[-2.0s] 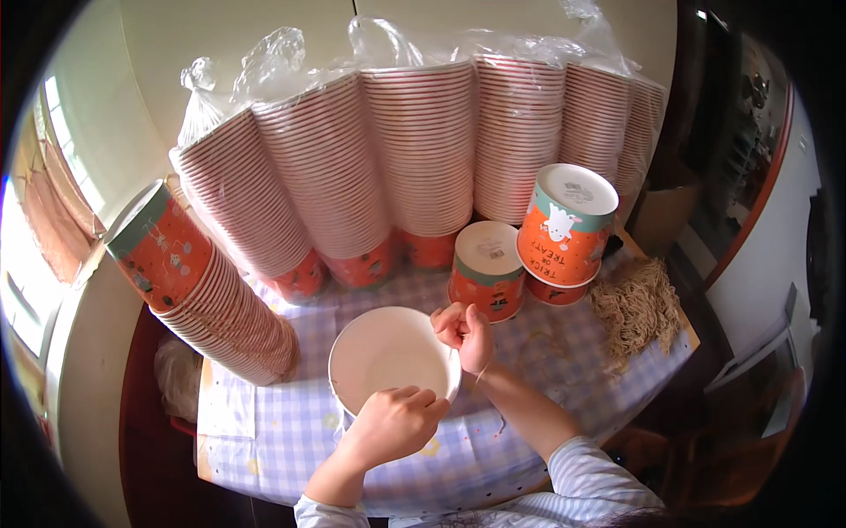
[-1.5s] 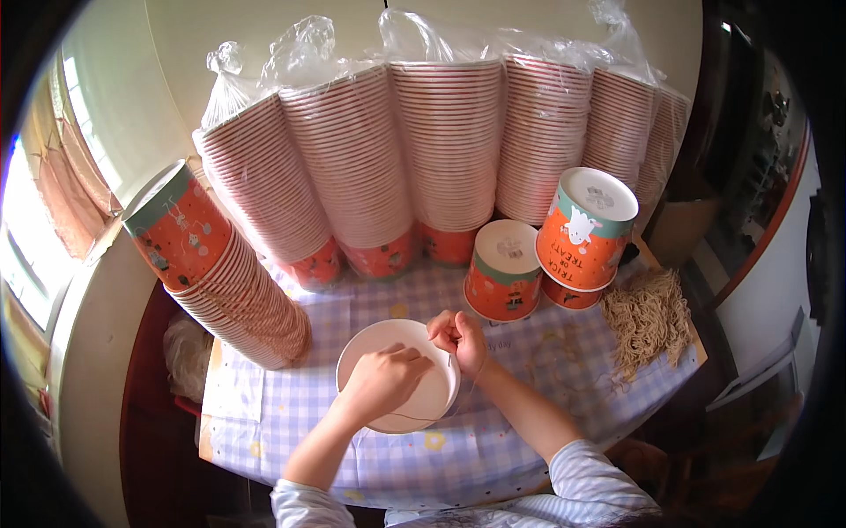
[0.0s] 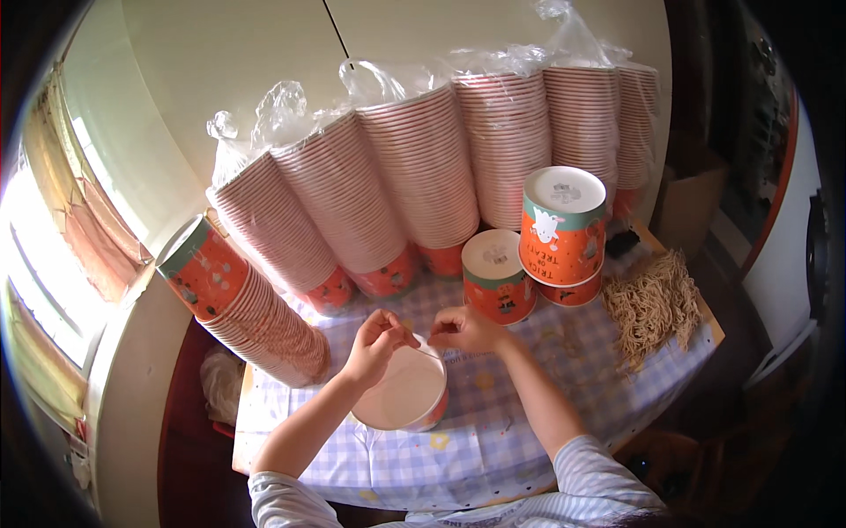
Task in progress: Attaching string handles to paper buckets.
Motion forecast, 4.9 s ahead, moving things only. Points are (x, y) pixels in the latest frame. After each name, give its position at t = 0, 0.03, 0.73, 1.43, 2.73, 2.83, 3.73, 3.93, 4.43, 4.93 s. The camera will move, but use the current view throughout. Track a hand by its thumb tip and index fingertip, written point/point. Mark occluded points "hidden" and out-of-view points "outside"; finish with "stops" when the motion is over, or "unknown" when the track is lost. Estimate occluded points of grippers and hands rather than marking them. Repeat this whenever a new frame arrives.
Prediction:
tan twine handle: (416, 348) (417, 349) (415, 344) (420, 346) (428, 350) stops
left hand: (400, 330)/(398, 329) (400, 327)/(399, 327) (432, 338)/(438, 337) (431, 334)/(433, 336) (432, 340)/(427, 340) (433, 341)/(426, 342) (427, 359)/(427, 354) (423, 344)/(423, 337) stops

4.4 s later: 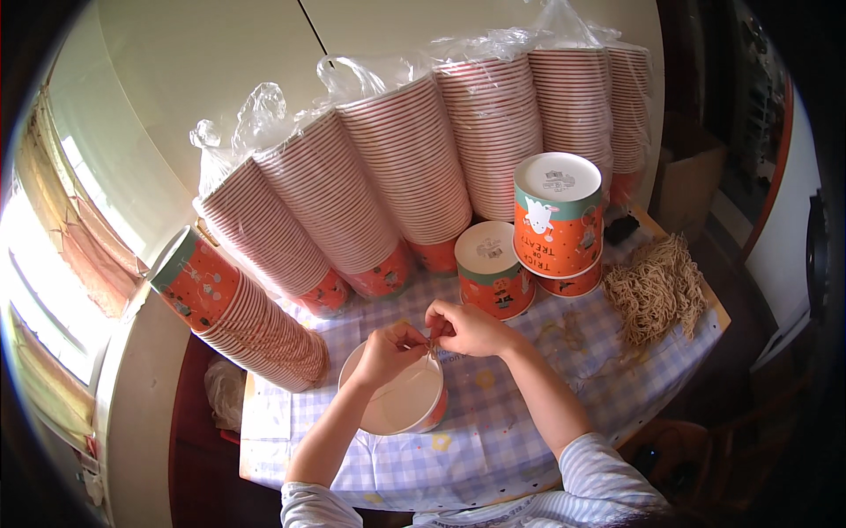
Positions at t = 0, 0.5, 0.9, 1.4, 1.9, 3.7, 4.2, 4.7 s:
left hand: (424, 347)/(422, 342) (422, 343)/(424, 339) (427, 346)/(424, 340) (430, 346)/(426, 339) (423, 345)/(422, 330) (405, 324)/(412, 327) (412, 341)/(406, 328) (428, 353)/(424, 344)

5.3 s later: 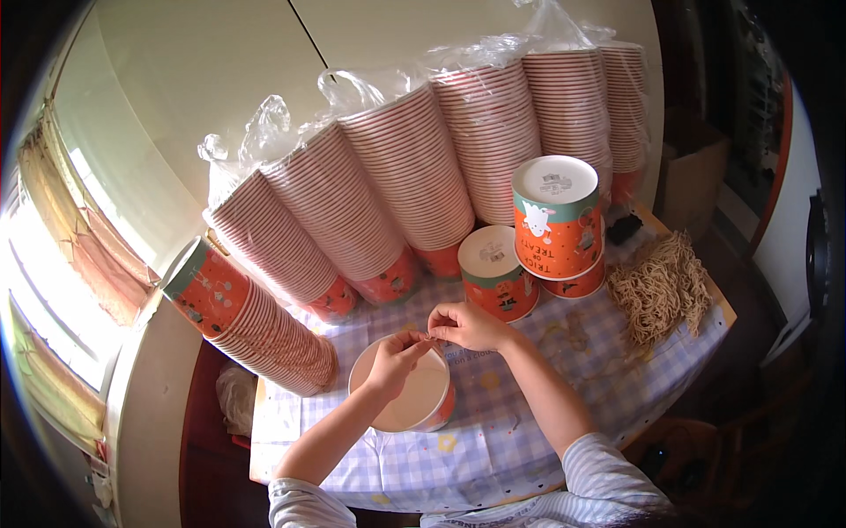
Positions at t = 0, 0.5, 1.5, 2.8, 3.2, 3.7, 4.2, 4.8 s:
orange Halloween paper bucket: (402, 385) (402, 385) (402, 385) (368, 381) stops
tan twine handle: (430, 338) (425, 335) (424, 340) (403, 383) (408, 384) (402, 382) stops
left hand: (428, 341)/(430, 341) (421, 336)/(422, 335) (421, 344)/(416, 348) (410, 402)/(408, 392) (404, 389)/(409, 389) (394, 381)/(392, 376) (392, 379)/(386, 374) (389, 378)/(377, 374)
right hand: (431, 331)/(432, 330) (428, 329)/(428, 328) (424, 331)/(425, 329) (403, 376)/(405, 372) (407, 373)/(408, 371) (405, 377)/(406, 373) stops

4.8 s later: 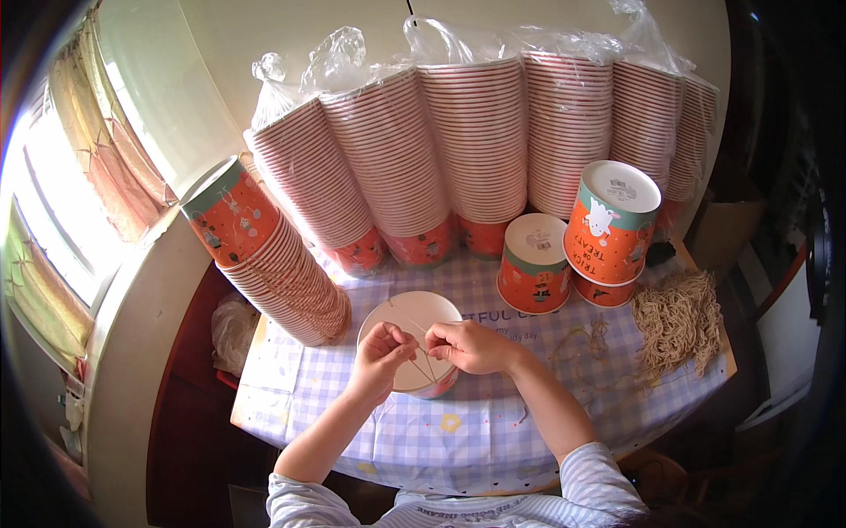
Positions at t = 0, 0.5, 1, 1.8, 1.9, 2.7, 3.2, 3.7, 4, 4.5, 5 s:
orange Halloween paper bucket: (410, 345) (410, 345) (410, 345) (410, 345) (410, 345) (410, 345) (410, 345) (435, 342) stops
tan twine handle: (423, 354) (423, 353) (435, 351) (436, 351) (436, 349) (455, 349) (455, 349) (461, 339) (471, 350) (471, 373) (473, 370)
left hand: (413, 345)/(401, 339) (415, 346)/(395, 346) (418, 355)/(414, 345) (430, 363)/(426, 360) (429, 367)/(422, 365) (440, 423)/(435, 420) (441, 412)/(445, 413) (418, 403)/(421, 405) (420, 405)/(425, 411) (424, 412)/(428, 412) (421, 410)/(421, 409)
right hand: (431, 354)/(431, 348) (436, 357)/(436, 357) (439, 338)/(439, 335) (436, 341)/(436, 336) (439, 336)/(440, 329) (460, 407)/(459, 409) (461, 409)/(462, 412) (469, 407)/(464, 415) (466, 411)/(468, 412) (453, 428)/(453, 426) (454, 421)/(454, 421)

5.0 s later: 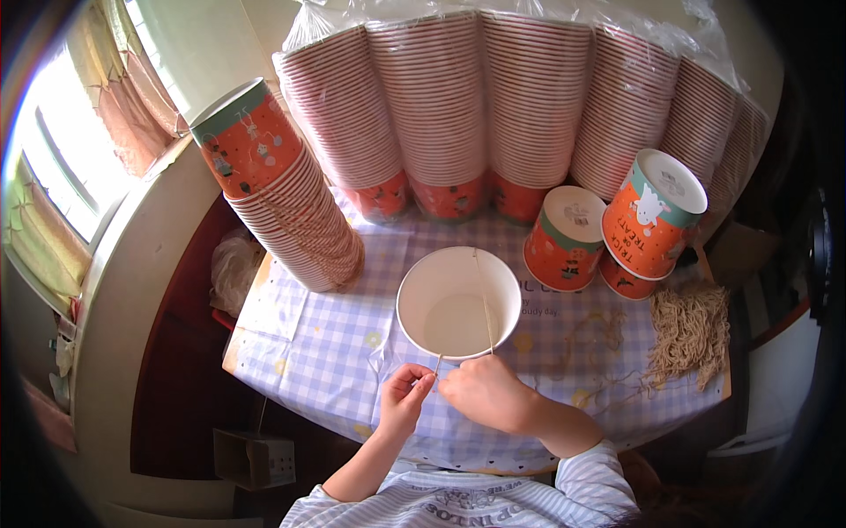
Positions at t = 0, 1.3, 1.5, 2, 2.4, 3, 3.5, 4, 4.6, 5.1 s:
orange Halloween paper bucket: (459, 305) (477, 304) (480, 303) (474, 321) (342, 333) (201, 87) (237, 110) (240, 130) stops
tan twine handle: (490, 341) (494, 340) (517, 332) (528, 354) (310, 265) hidden hidden hidden hidden hidden
left hand: (430, 376)/(430, 375) (437, 349)/(431, 354) (423, 340)/(413, 334) (410, 335)/(418, 324) (255, 288)/(271, 274) (162, 110)/(178, 102) (197, 120)/(224, 112) (203, 134)/(234, 126) (212, 136)/(236, 126) (226, 169)/(231, 161)
right hand: (464, 393)/(464, 392) (470, 397)/(470, 399) (481, 393)/(485, 391) (527, 368)/(531, 353) (436, 363)/(422, 291) (211, 115)/(252, 55) (247, 112)/(283, 93) (254, 134)/(293, 124) (270, 139)/(303, 139) (283, 153)/(309, 145)

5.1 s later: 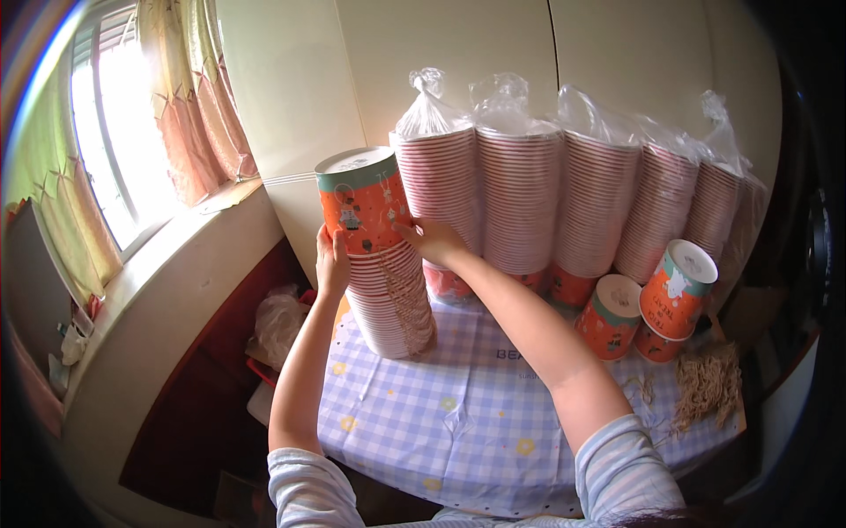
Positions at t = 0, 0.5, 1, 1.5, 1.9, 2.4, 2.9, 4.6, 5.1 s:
orange trick-or-treat paper bucket: (677, 289) (677, 289) (677, 289) (683, 291) (685, 298) (542, 333) (551, 339) (532, 335) (529, 338)
short piece of tan twine: (591, 435) (591, 435) (591, 435) (591, 435) (591, 435) (591, 435) (591, 435) (581, 385) (572, 394)
left hand: (334, 227)/(330, 221) (363, 287)/(345, 269) (553, 334)/(558, 312) (679, 296)/(686, 275) (675, 306)/(678, 297) (494, 334)/(498, 331) (487, 350)/(489, 345) (496, 361)/(486, 347) (540, 391)/(542, 373)
right hand: (394, 226)/(408, 223) (490, 354)/(486, 350) (555, 370)/(550, 368) (553, 368)/(546, 369) (556, 368)/(550, 369) (602, 349)/(584, 340) (580, 364)/(589, 355) (579, 399)/(580, 397) (569, 417)/(568, 411)

